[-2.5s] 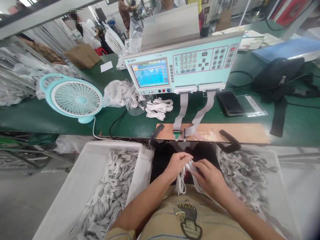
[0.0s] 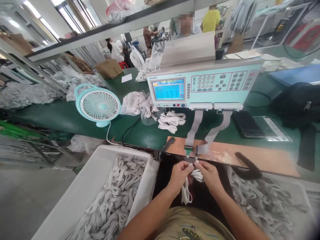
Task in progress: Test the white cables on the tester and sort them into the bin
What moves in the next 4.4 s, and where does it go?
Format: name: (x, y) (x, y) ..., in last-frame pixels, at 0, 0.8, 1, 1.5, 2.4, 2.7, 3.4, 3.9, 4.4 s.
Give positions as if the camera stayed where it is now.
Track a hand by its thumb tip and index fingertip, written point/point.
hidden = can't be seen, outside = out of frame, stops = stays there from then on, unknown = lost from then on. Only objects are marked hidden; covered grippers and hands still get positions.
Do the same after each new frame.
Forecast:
coiled white cable: (198, 175) (196, 173) (193, 173) (193, 175) (218, 191) hidden hidden hidden hidden
coiled white cable: (186, 191) (179, 183) (181, 183) (182, 184) (194, 197) (197, 199) (205, 187) (188, 191) (190, 192)
left hand: (194, 167)/(192, 169) (189, 161)/(188, 169) (188, 160)/(188, 168) (188, 158)/(189, 165) (198, 167)/(200, 173) (197, 164)/(200, 172) (204, 206)/(208, 206) (190, 174)/(190, 179) (192, 173)/(190, 176)
right hand: (195, 163)/(194, 166) (194, 160)/(193, 163) (194, 160)/(195, 165) (194, 160)/(192, 162) (218, 174)/(218, 183) (235, 199)/(233, 199) (201, 183)/(200, 188) (193, 190)/(189, 188) (190, 183)/(186, 188)

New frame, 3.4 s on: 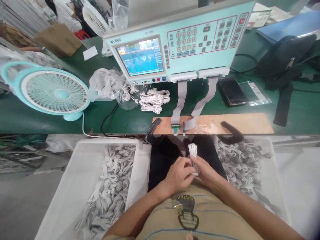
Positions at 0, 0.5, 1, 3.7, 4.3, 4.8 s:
coiled white cable: (194, 159) (178, 165) (180, 166) hidden hidden (183, 148)
left hand: (194, 174)/(198, 174) (179, 151)/(179, 154) (181, 149)/(180, 152) (134, 218)/(130, 207) (129, 211)/(124, 215) (130, 157)/(136, 155)
right hand: (190, 156)/(189, 161) (183, 164)/(178, 163) (180, 158)/(176, 163) unknown

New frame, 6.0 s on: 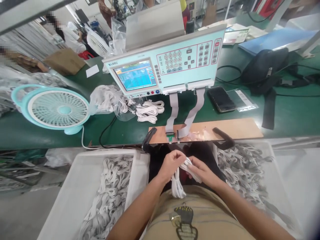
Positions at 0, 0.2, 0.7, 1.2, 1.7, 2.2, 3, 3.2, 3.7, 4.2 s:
coiled white cable: (191, 170) (189, 176) (176, 177) (171, 173) (178, 160) (176, 156) stops
coiled white cable: (177, 185) (162, 186) (163, 189) (166, 191) (170, 179) (169, 175) (169, 171) (170, 170) (169, 172) (172, 170)
left hand: (186, 156)/(185, 157) (182, 173)/(186, 164) (176, 165)/(178, 169) (173, 159)/(174, 163) (175, 152)/(176, 156) (171, 148)/(174, 150) (170, 145)/(172, 153) (169, 146)/(172, 152) (170, 142)/(172, 150) (172, 145)/(174, 149)
right hand: (188, 165)/(184, 165) (188, 172)/(183, 175) (178, 175)/(183, 174) (176, 171)/(178, 170) (179, 149)/(182, 152) (176, 147)/(178, 149) (175, 145)/(176, 146) (175, 145)/(175, 146) (176, 145)/(175, 145) (175, 146)/(176, 151)

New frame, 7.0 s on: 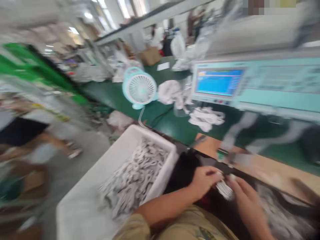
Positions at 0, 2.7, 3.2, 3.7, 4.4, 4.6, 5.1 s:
coiled white cable: (224, 188) hidden hidden (221, 180) (236, 205) hidden hidden
coiled white cable: hidden hidden (125, 165) (202, 183) (224, 210) (228, 204) (237, 211)
coiled white cable: hidden hidden (113, 164) (199, 168) (217, 190) (212, 186) (224, 199)
left hand: (226, 178)/(226, 176) (126, 191)/(126, 181) (116, 156)/(120, 154) (214, 164)/(213, 164) (233, 186)/(228, 187) (223, 177)/(224, 183) (236, 196)/(234, 190)

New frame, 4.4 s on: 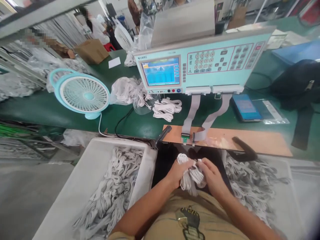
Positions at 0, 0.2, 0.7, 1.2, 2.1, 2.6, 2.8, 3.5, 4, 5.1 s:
coiled white cable: (190, 183) (193, 176) (200, 179) (199, 183) (194, 161) (191, 159) (190, 159) (191, 159) (191, 160) hidden
coiled white cable: (183, 170) (180, 169) (189, 175) (188, 177) (181, 161) (178, 157) (178, 156) (179, 156) (180, 154) (205, 175)
left hand: (193, 161)/(191, 163) (186, 157)/(189, 161) (196, 168)/(195, 164) (196, 171)/(194, 167) (190, 153)/(189, 154) (185, 150)/(184, 153) (185, 148)/(183, 152) (186, 147)/(184, 148) (188, 146)/(186, 146) (206, 180)/(211, 164)
right hand: (200, 162)/(201, 169) (236, 176)/(239, 182) (200, 174)/(198, 172) (200, 171)/(200, 175) (194, 150)/(193, 154) (192, 147)/(191, 151) (192, 148)/(191, 150) (193, 146)/(191, 152) (194, 147)/(191, 151) (211, 173)/(209, 173)

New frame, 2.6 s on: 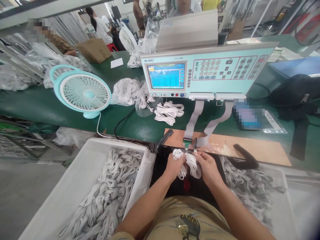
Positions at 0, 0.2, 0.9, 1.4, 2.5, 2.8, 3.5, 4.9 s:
coiled white cable: (179, 163) (180, 161) (181, 161) (182, 159) (207, 183) (196, 177) (192, 172) (191, 169)
left hand: (187, 155)/(185, 158) (187, 154)/(185, 157) (188, 152)/(186, 153) (190, 151)/(188, 151) (208, 187)/(212, 171) (198, 179)/(199, 172) (192, 173)/(199, 173) (188, 156)/(187, 162)
right hand: (194, 153)/(193, 156) (194, 153)/(193, 156) (196, 152)/(193, 157) (197, 153)/(193, 156) (214, 180)/(211, 180) (203, 173)/(202, 175) (195, 156)/(196, 159) (193, 154)/(192, 159)

